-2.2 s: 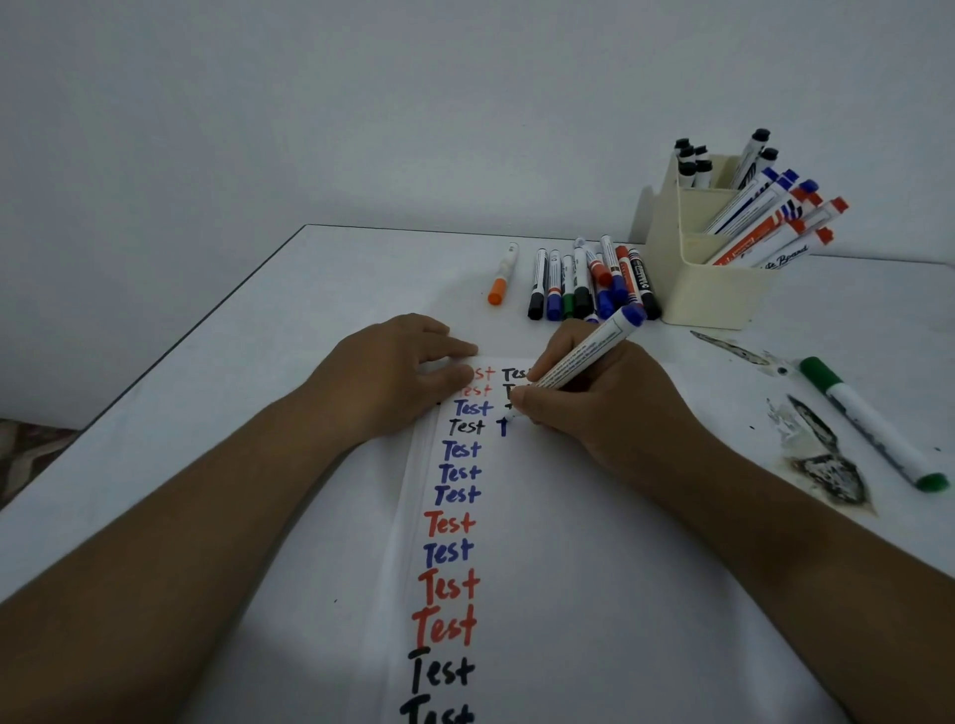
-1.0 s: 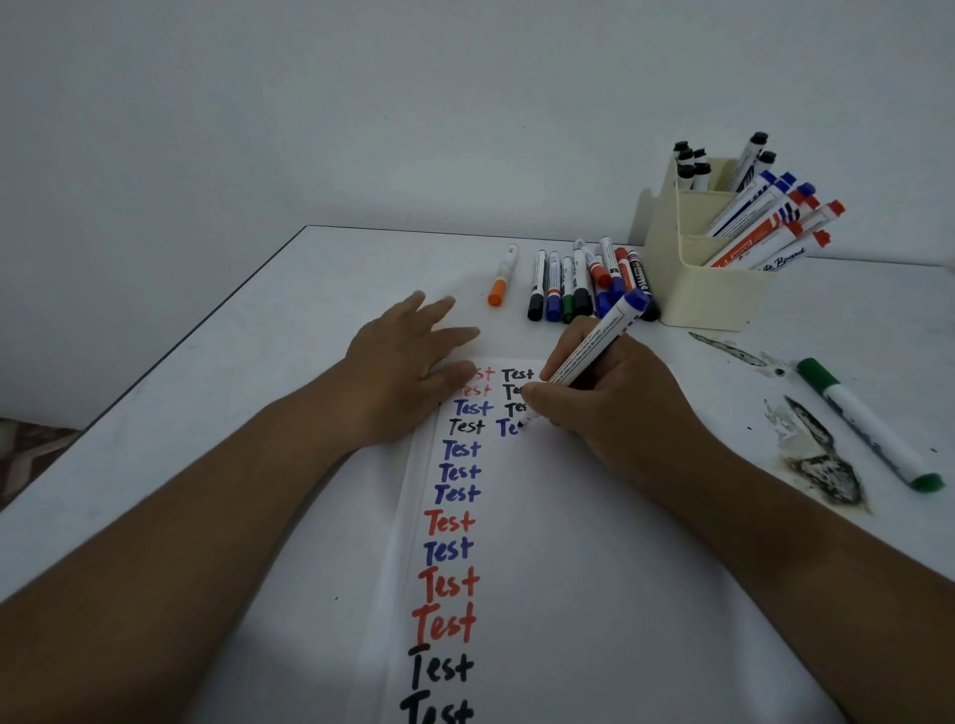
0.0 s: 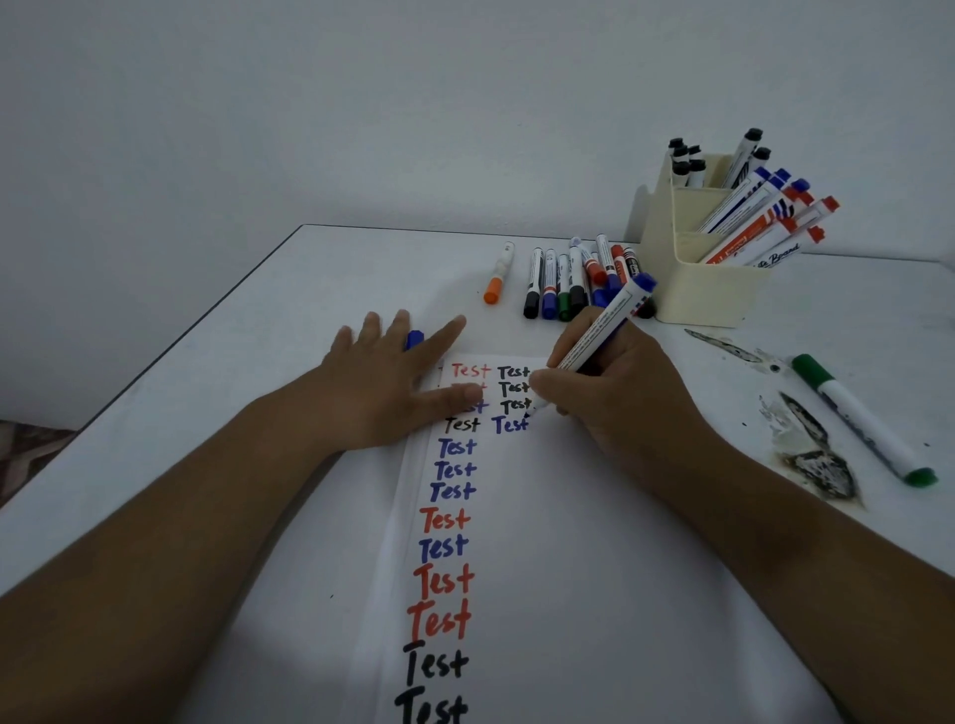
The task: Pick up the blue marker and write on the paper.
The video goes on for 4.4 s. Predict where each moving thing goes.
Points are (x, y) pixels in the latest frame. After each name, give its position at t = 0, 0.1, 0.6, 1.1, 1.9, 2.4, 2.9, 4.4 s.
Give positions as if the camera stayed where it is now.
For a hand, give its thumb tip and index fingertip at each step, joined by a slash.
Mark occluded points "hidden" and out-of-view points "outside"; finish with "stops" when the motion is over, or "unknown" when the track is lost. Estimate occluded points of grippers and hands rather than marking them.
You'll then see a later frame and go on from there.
blue whiteboard marker: (595, 337) (602, 332) (613, 326) (616, 324) (590, 333) (577, 345) (570, 348) hidden
blue marker cap: (413, 339) (413, 339) (436, 315) (437, 316) (467, 337) (464, 339) (478, 342) hidden
left hand: (478, 390)/(461, 316) (474, 388)/(464, 321) (439, 328)/(452, 296) (454, 324)/(462, 305) (471, 349)/(475, 330) (469, 348)/(479, 328) (478, 338)/(484, 344) (491, 363)/(475, 329)
right hand: (526, 373)/(549, 367) (534, 361)/(552, 359) (542, 341)/(562, 325) (547, 335)/(566, 321) (557, 340)/(556, 321) (536, 354)/(540, 334) (525, 357)/(533, 326) (733, 163)/(725, 143)

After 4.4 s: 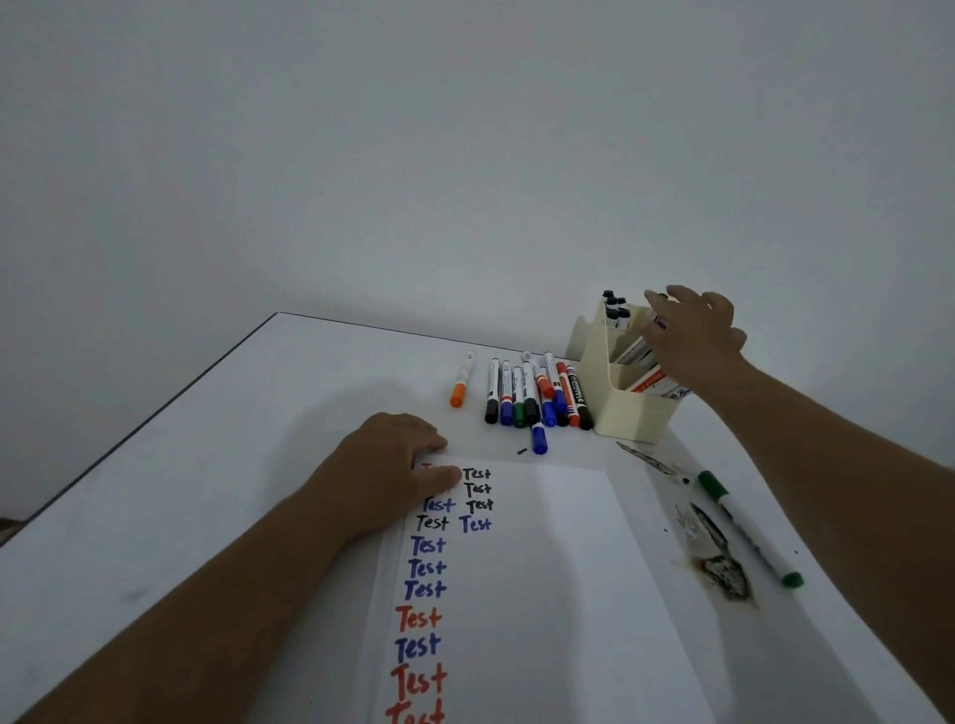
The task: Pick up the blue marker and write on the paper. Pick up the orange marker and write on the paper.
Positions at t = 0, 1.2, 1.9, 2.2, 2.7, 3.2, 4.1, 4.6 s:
orange marker: (463, 381) (463, 381) (482, 360) (565, 422) (561, 429) (566, 434) (550, 454) (519, 487)
orange marker cap: (458, 396) (458, 396) (454, 383) (520, 426) (484, 430) (449, 434) (435, 430) (435, 430)
left hand: (459, 464)/(443, 430) (485, 429)/(469, 394) (467, 381)/(466, 361) (538, 424)/(554, 420) (563, 440)/(559, 425) (501, 463)/(459, 396) (438, 496)/(405, 432) (438, 494)/(404, 430)
right hand: (651, 319)/(644, 301) (532, 454)/(540, 411) (538, 443)/(552, 404) (610, 403)/(598, 408) (601, 409)/(587, 423) (601, 413)/(593, 421) (511, 471)/(515, 460) (471, 506)/(487, 501)

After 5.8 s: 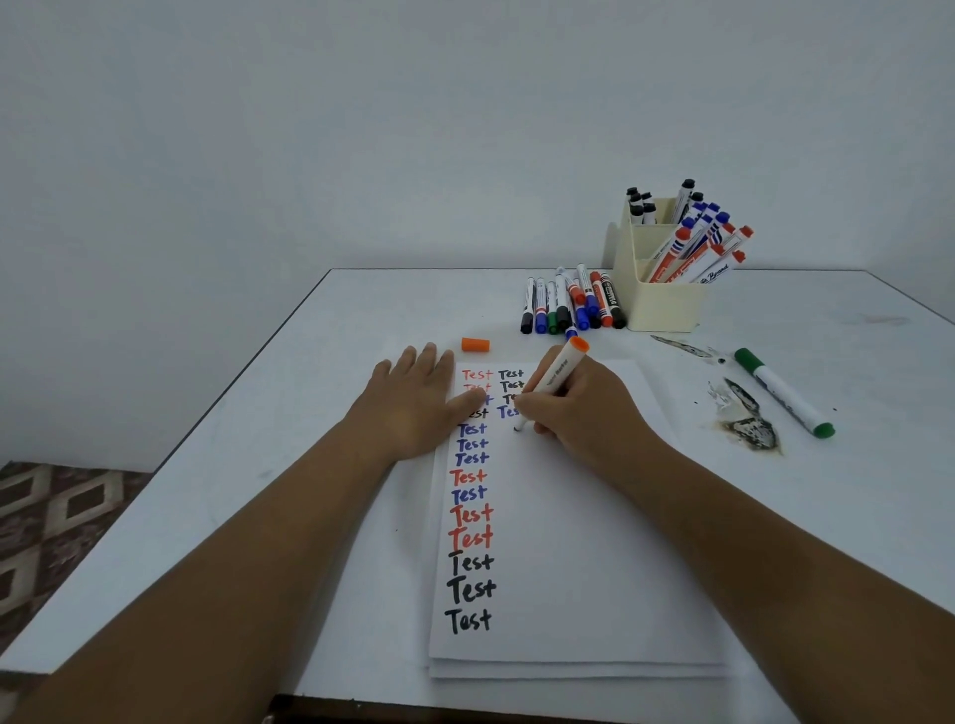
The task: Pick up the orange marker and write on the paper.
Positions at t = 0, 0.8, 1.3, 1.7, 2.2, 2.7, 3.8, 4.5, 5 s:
orange marker: (554, 378) (564, 372) (587, 358) (629, 346) (607, 356) (598, 351) (590, 340) (664, 346) (755, 376)
orange marker cap: (475, 345) (475, 345) (475, 345) (475, 345) (475, 345) (486, 337) (525, 337) (630, 318) (735, 354)
left hand: (482, 395)/(447, 350) (486, 394)/(449, 354) (482, 392)/(448, 352) (472, 390)/(449, 351) (467, 348)/(448, 326) (486, 340)/(493, 341) (516, 329)/(526, 335) (631, 344)/(613, 300) (737, 405)/(711, 384)
right hand: (515, 393)/(527, 391) (533, 389)/(544, 386) (546, 373)/(552, 373) (581, 353)/(589, 345) (579, 363)/(581, 351) (582, 355)/(595, 340) (593, 335)/(600, 332) (664, 352)/(667, 337) (746, 381)/(766, 380)

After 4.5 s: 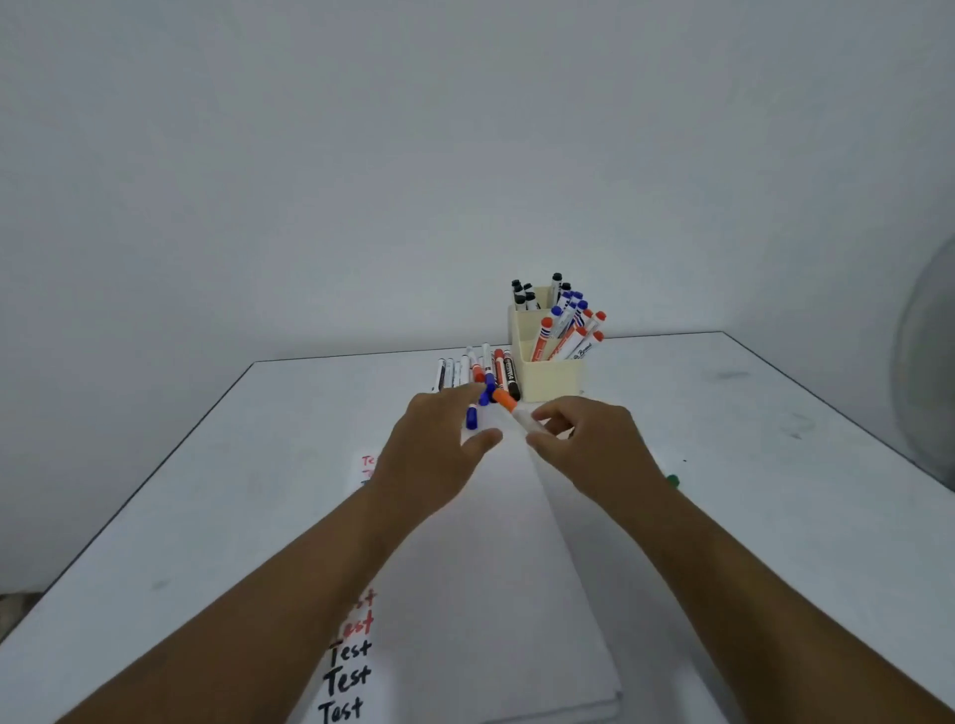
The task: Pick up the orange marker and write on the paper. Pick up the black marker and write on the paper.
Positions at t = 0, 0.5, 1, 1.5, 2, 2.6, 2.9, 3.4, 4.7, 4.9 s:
orange marker: (530, 422) (617, 438) (627, 440) (619, 435) (623, 444) stops
orange marker cap: (504, 399) (604, 419) (609, 418) (602, 415) stops
black whiteboard marker: (439, 375) (439, 375) (439, 375) (439, 375) (439, 375) (419, 389) (390, 394) (445, 411) (490, 447) (489, 453)
black marker cap: (433, 403) (433, 403) (433, 403) (433, 403) (433, 403) hidden hidden hidden (368, 433) (366, 441)
left hand: (500, 424)/(486, 386) (600, 467)/(585, 448) (618, 452)/(616, 443) (568, 452)/(568, 421) (418, 430)/(419, 404) (407, 403)/(394, 405) (364, 409)/(365, 401) (382, 433)/(400, 425) (361, 435)/(376, 431) (343, 435)/(351, 393)
right hand: (529, 427)/(535, 414) (612, 442)/(629, 440) (622, 433)/(638, 447) (612, 432)/(628, 421) (487, 450)/(480, 430) (484, 459)/(481, 460) (485, 459)/(483, 453) (456, 395)/(454, 405) (499, 428)/(498, 434) (496, 427)/(494, 437)

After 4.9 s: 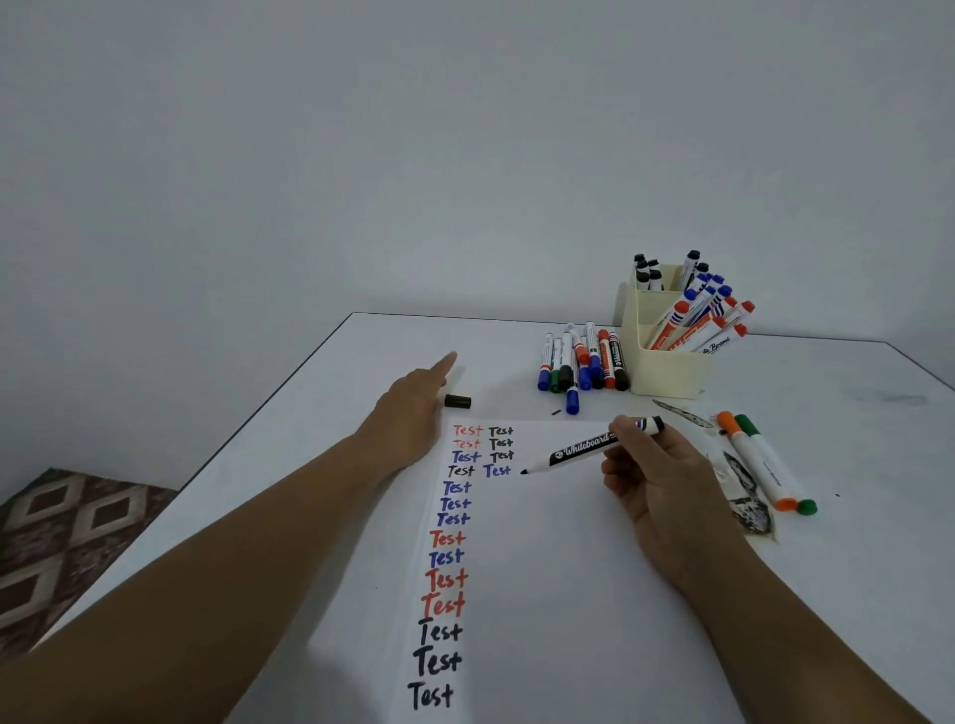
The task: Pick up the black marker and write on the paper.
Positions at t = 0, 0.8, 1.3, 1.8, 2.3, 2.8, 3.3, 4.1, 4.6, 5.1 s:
black whiteboard marker: (594, 445) (547, 418) (542, 431) (542, 430) (549, 429) (552, 428) (559, 426) (597, 416) (578, 418) (566, 419)
black marker cap: (458, 402) (458, 402) (458, 402) (458, 402) (458, 402) (458, 402) (458, 402) (457, 410) (479, 399) (499, 412)
left hand: (437, 400)/(449, 358) (455, 445)/(457, 426) (461, 454)/(457, 420) (460, 453)/(457, 420) (458, 451)/(457, 420) (457, 450)/(456, 421) (456, 452)/(457, 421) (448, 421)/(443, 409) (469, 404)/(489, 401) (494, 412)/(511, 414)
right hand: (614, 420)/(610, 431) (510, 435)/(520, 423) (498, 449)/(515, 439) (495, 450)/(510, 442) (506, 450)/(521, 442) (514, 449)/(525, 443) (523, 448)/(533, 441) (553, 420)/(563, 412) (560, 419)/(573, 405) (555, 417)/(565, 413)

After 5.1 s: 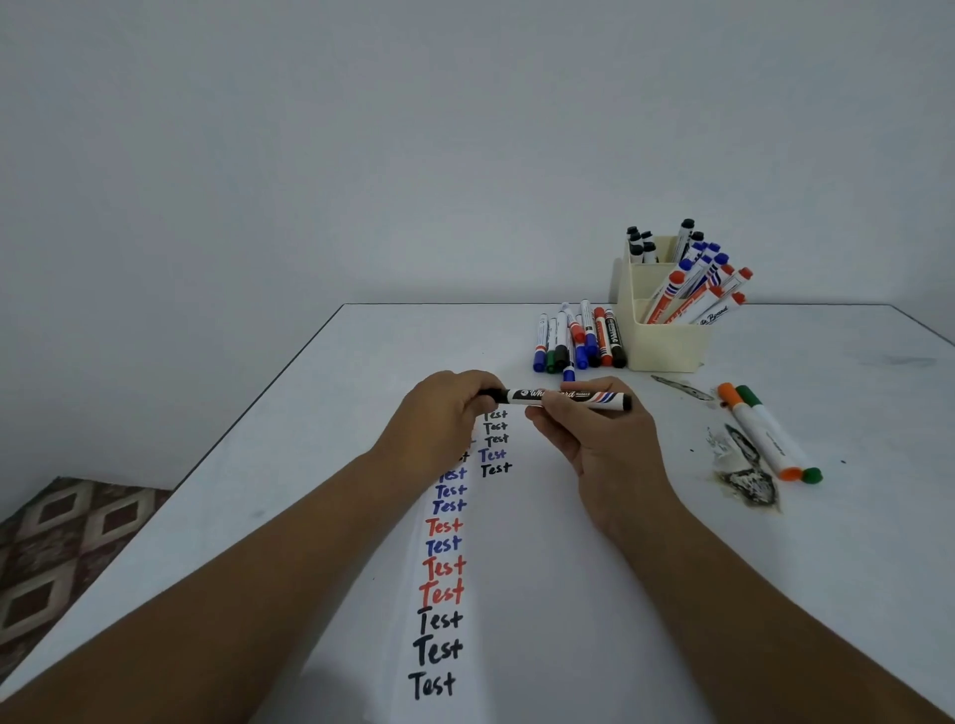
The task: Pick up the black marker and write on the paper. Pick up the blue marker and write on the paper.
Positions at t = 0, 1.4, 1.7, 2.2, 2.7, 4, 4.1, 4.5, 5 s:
black whiteboard marker: (561, 399) (661, 243) (691, 199) (690, 179) (671, 231) hidden hidden hidden hidden
black marker cap: (494, 396) (602, 283) (654, 248) (662, 227) hidden hidden hidden hidden hidden
left hand: (487, 395)/(505, 397) (494, 402)/(477, 389) (492, 402)/(478, 396) (493, 401)/(479, 398) (495, 402)/(480, 398) (496, 401)/(480, 396) (497, 402)/(481, 395) (498, 406)/(488, 398) (549, 383)/(534, 361)
right hand: (549, 397)/(559, 392) (678, 232)/(706, 176) (706, 184)/(707, 124) (706, 165)/(706, 119) (692, 216)/(671, 194) (633, 210)/(616, 189) (590, 253)/(574, 228) (559, 397)/(553, 375) (576, 385)/(570, 367)

